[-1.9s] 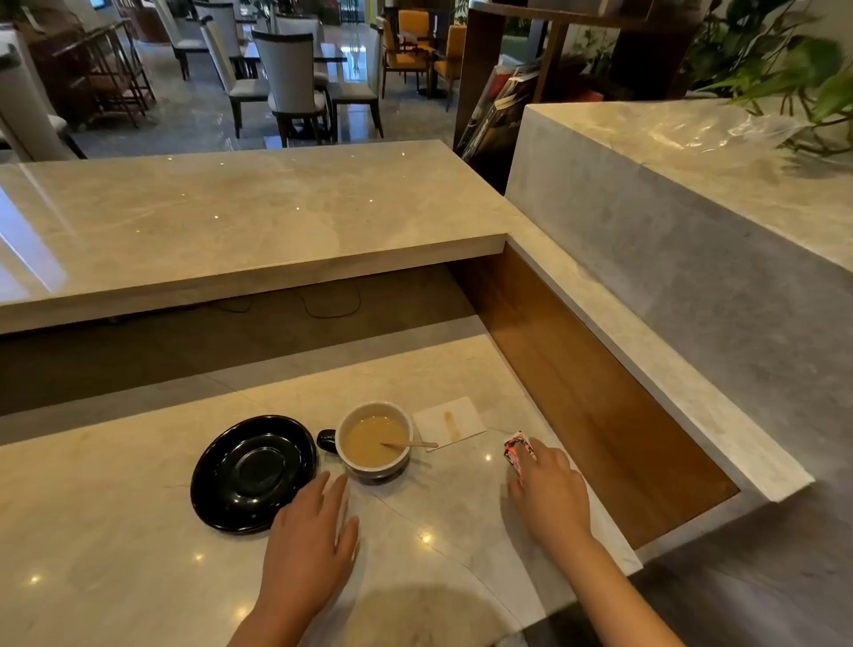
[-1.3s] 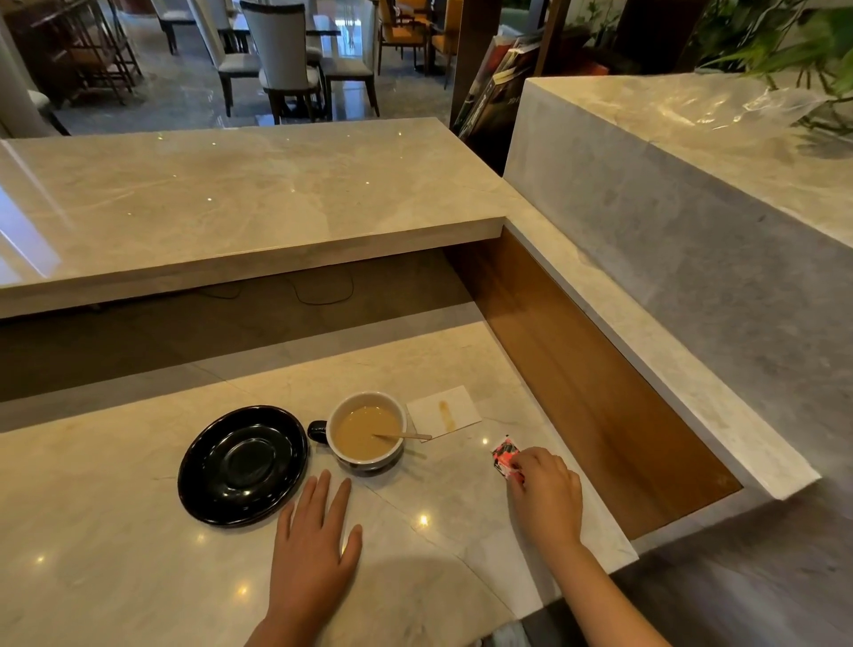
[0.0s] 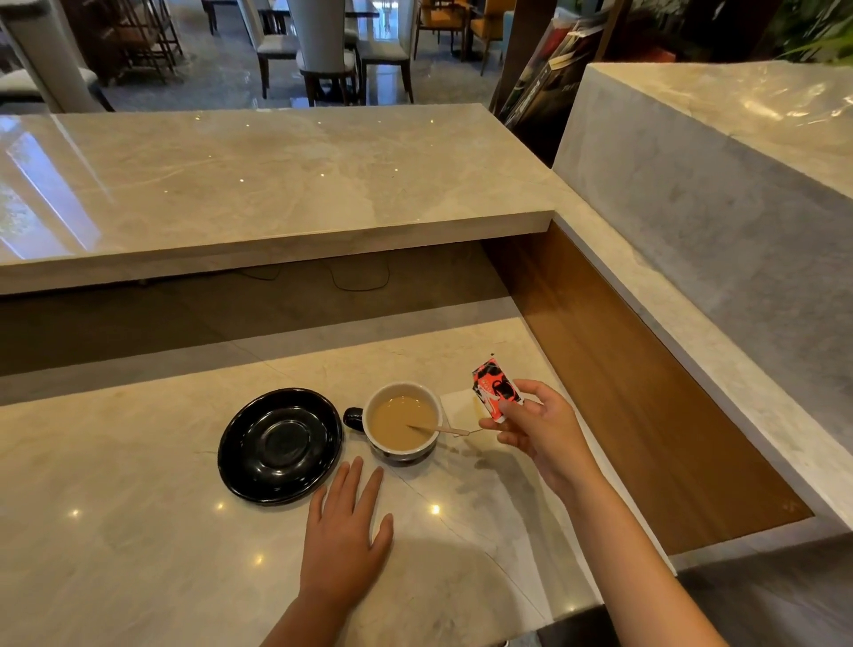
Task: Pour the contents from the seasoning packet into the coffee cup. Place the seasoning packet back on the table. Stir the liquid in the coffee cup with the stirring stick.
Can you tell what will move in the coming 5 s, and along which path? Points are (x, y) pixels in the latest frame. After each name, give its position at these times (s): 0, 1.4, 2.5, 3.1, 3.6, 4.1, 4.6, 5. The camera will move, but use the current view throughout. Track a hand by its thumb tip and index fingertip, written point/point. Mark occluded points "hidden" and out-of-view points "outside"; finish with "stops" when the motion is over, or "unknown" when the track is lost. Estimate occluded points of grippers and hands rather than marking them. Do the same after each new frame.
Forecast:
red and black seasoning packet: (494, 387) (413, 387) (553, 448) stops
wooden stirring stick: (440, 430) (440, 430) (440, 430) (440, 430) (440, 430) (415, 412) (447, 418) (412, 429)
right hand: (497, 401)/(508, 381) (433, 392)/(431, 368) (565, 461)/(573, 449) (535, 477)/(538, 455) (450, 429)/(467, 409) (427, 410)/(423, 399) (462, 410)/(459, 414) (426, 421)/(420, 420)

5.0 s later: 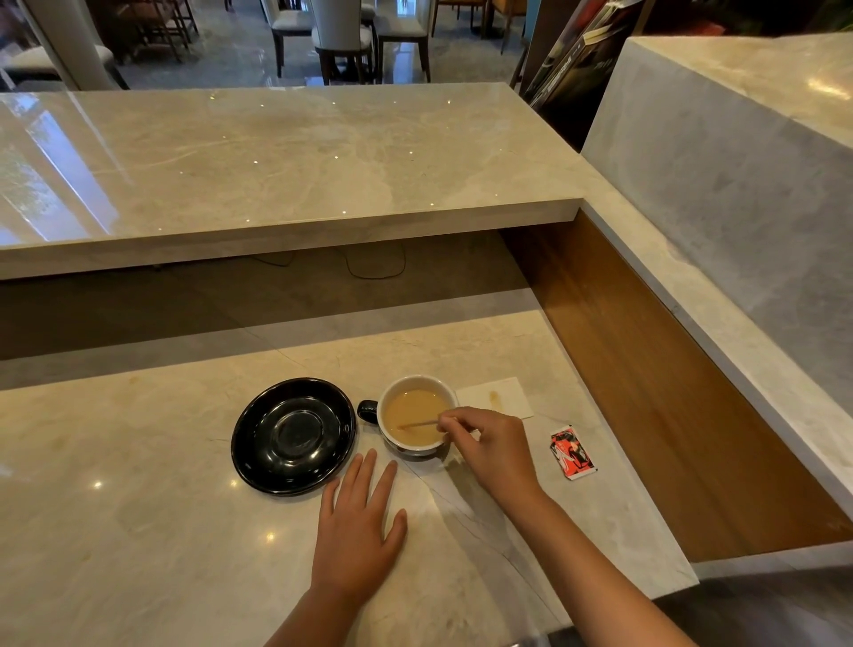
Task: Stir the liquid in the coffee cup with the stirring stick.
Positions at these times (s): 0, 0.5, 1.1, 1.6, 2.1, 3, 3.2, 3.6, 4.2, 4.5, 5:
wooden stirring stick: (426, 423) (453, 407) (424, 419) (449, 416) (427, 423) (427, 416) (439, 406) (454, 429) (465, 426) (492, 417) (528, 398)
right hand: (443, 418)/(436, 416) (471, 402)/(469, 413) (436, 419)/(430, 417) (459, 414)/(468, 430) (441, 425)/(434, 421) (451, 415)/(441, 413) (456, 412)/(451, 414) (468, 421)/(464, 435) (508, 419)/(494, 425) (542, 413)/(529, 419) (557, 410)/(550, 402)

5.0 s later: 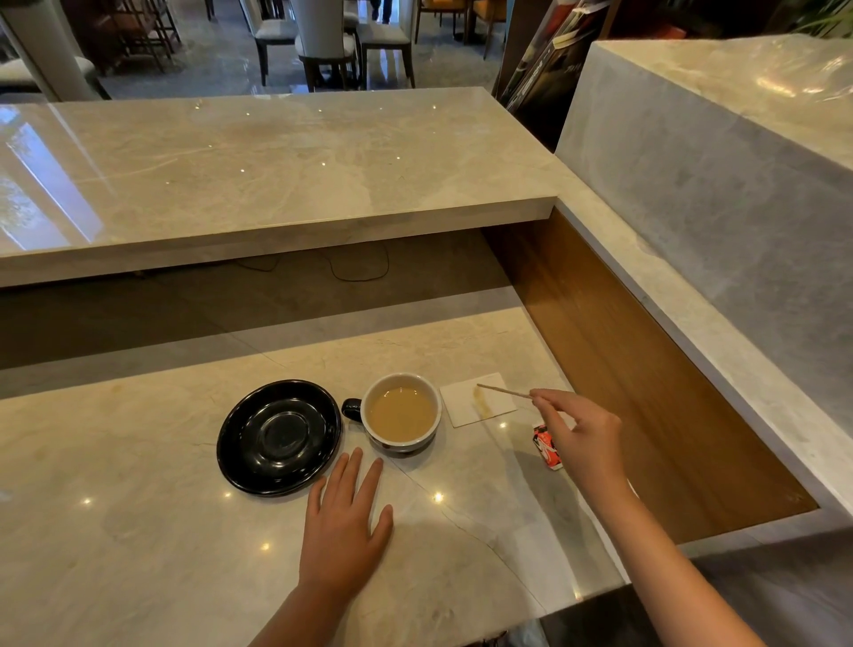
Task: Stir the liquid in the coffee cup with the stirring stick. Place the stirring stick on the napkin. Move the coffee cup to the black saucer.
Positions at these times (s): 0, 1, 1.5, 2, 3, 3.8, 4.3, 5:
wooden stirring stick: (508, 391) (486, 417) (471, 406) stops
black and white coffee cup: (401, 414) (401, 414) (401, 414) (394, 413) (371, 400) (271, 415) stops
right hand: (535, 401)/(528, 393) (509, 482)/(500, 448) (496, 460)/(489, 451) (386, 448)/(384, 370) (356, 433)/(351, 360) (266, 450)/(253, 379) (264, 457)/(254, 372) (262, 457)/(264, 379)

